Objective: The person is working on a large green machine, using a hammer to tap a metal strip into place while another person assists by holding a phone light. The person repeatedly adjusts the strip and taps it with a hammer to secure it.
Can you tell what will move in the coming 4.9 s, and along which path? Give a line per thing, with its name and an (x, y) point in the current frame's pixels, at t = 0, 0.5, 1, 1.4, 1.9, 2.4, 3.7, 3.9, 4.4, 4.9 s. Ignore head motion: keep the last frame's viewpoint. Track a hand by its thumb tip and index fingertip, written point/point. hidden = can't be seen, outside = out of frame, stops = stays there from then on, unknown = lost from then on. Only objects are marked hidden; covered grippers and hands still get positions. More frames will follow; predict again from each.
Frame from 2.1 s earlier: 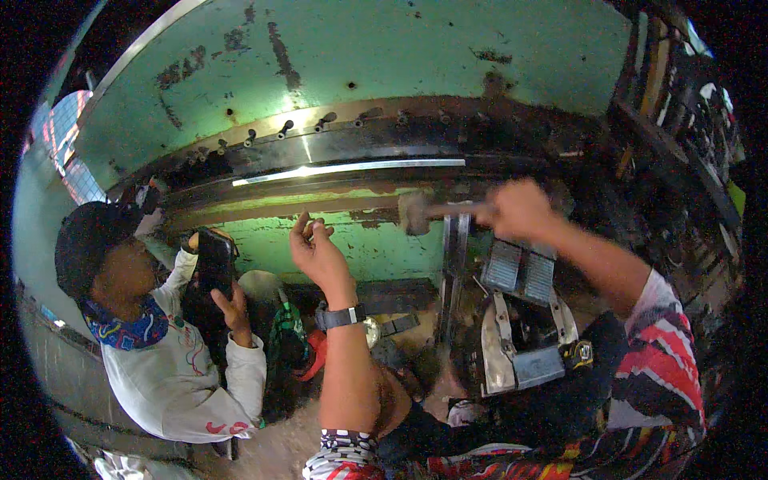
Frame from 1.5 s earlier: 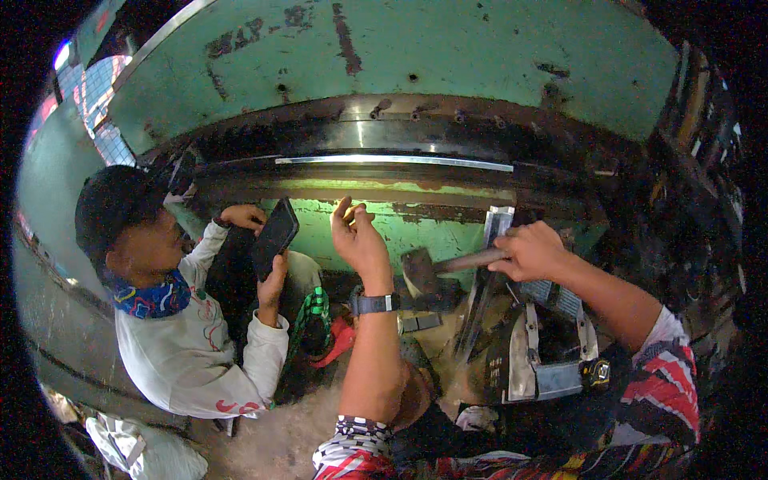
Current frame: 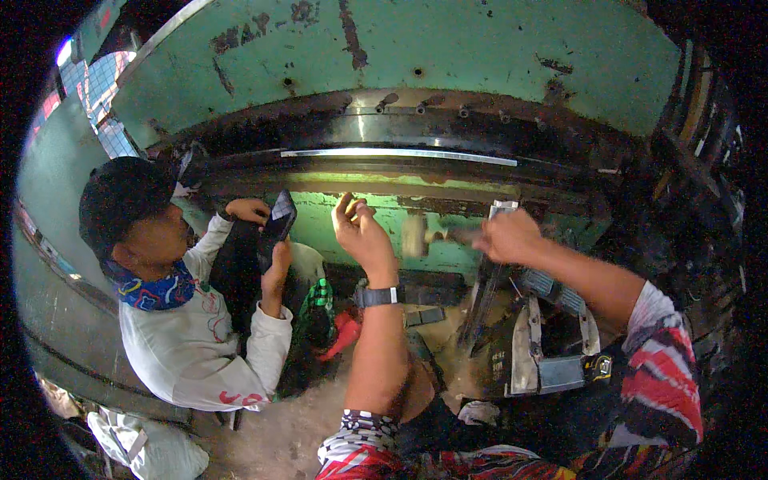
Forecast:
mallet hammer with wooden handle: (439, 236) (443, 297) (458, 313) hidden hidden hidden hidden hidden hidden hidden
long shiny folded metal strip: (400, 152) (400, 152) (400, 152) (400, 152) (409, 151) (413, 148) (409, 160) (410, 168) (410, 170) (401, 177)
left hand: (364, 204)/(353, 192) (365, 201)/(354, 190) (386, 198)/(377, 186) (439, 174)/(429, 171) (430, 155)/(430, 156) (432, 159)/(431, 160) (431, 167)/(425, 172) (430, 176)/(422, 175) (470, 189)/(451, 179) (430, 167)/(441, 171)
right hand: (482, 246)/(497, 236) (453, 307)/(448, 302) (454, 261)/(451, 252) (532, 319)/(540, 290) (534, 325)/(540, 296) (534, 326)/(541, 297) (537, 319)/(545, 285) (551, 249)/(553, 216) (514, 216)/(502, 187) (498, 185)/(500, 182)

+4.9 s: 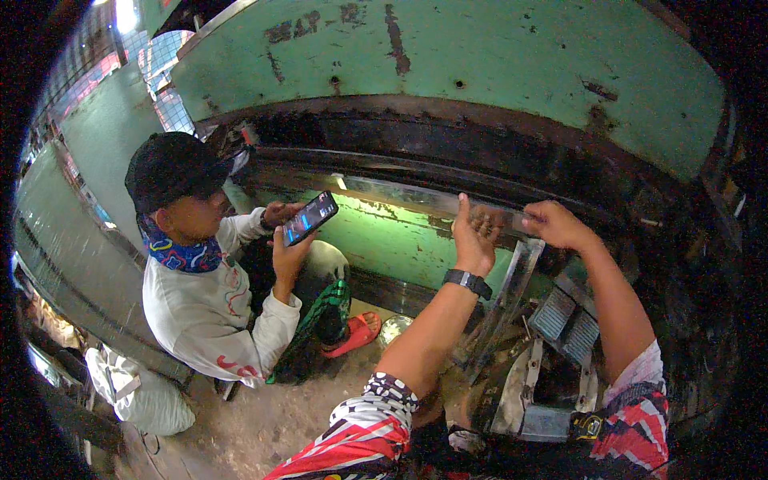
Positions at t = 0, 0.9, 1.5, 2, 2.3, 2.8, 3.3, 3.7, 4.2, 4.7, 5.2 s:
long shiny folded metal strip: (432, 202) (442, 196) (440, 193) (448, 180) (442, 182) (434, 178) (463, 179) (435, 177) (437, 187) (448, 185) (443, 183)
left hand: (462, 197)/(473, 203) (475, 206)/(463, 206) (470, 205)/(452, 201) (469, 191)/(445, 192) (468, 190)/(443, 191) (462, 185)/(451, 183) (474, 183)/(464, 180) (474, 192)/(474, 194) (490, 206)/(483, 210) (510, 208)/(506, 207) (499, 202)/(494, 206)
right hand: (523, 225)/(526, 222) (520, 206)/(527, 215) (517, 200)/(523, 200) (548, 207)/(551, 201) (611, 271)/(613, 264) (613, 328)/(612, 327) (582, 374)/(592, 373) (566, 367)/(580, 356) (547, 385)/(563, 364) (574, 373)/(583, 349) (568, 374)/(577, 351)

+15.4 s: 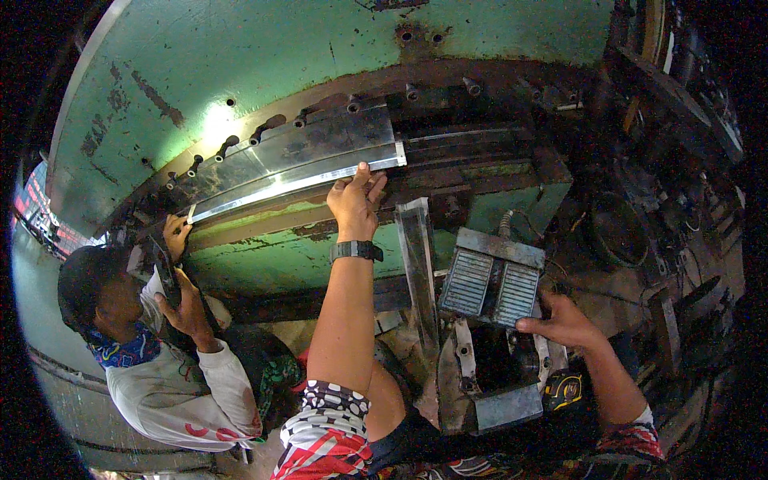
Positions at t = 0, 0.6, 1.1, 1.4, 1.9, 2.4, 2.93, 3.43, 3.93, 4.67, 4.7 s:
long shiny folded metal strip: (294, 176) (295, 177) (290, 179) (297, 176) (301, 176) (294, 176) (294, 176) (292, 178) (293, 176) (309, 184) (310, 184)
left hand: (364, 163)/(361, 173) (365, 165)/(360, 174) (365, 166)/(359, 174) (375, 157)/(378, 166) (371, 162)/(369, 170) (364, 163)/(361, 173) (364, 163)/(362, 173) (365, 167)/(358, 176) (363, 164)/(360, 174) (393, 166)/(392, 176) (394, 168)/(395, 176)
right hand: (518, 327)/(528, 298) (518, 326)/(526, 296) (518, 324)/(525, 296) (529, 324)/(532, 289) (526, 325)/(530, 293) (522, 324)/(531, 294) (521, 325)/(529, 294) (517, 326)/(527, 296) (517, 326)/(524, 296) (562, 327)/(565, 297) (564, 327)/(564, 297)

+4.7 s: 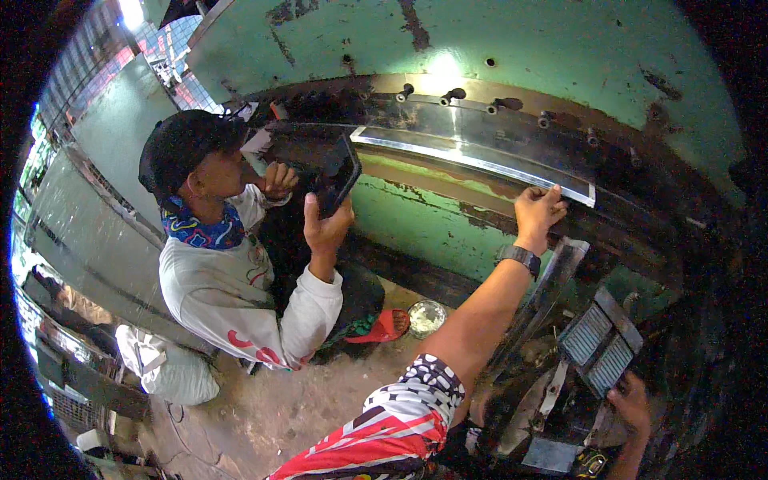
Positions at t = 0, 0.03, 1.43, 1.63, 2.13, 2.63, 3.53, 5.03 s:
long shiny folded metal strip: (475, 160) (476, 161) (466, 162) (458, 161) (462, 156) (456, 161) (455, 163) (450, 160)
left hand: (554, 183)/(548, 191) (555, 185)/(550, 192) (543, 193)/(536, 191) (554, 198)/(543, 211) (564, 235)/(564, 183) (563, 242)/(561, 180) (562, 243)/(563, 188) (564, 241)/(562, 182)
right hand: (607, 395)/(620, 371) (609, 395)/(620, 371) (586, 410)/(593, 381) (594, 411)/(601, 383) (612, 408)/(619, 379) (603, 409)/(611, 387) (587, 416)/(596, 393) (605, 398)/(611, 385)

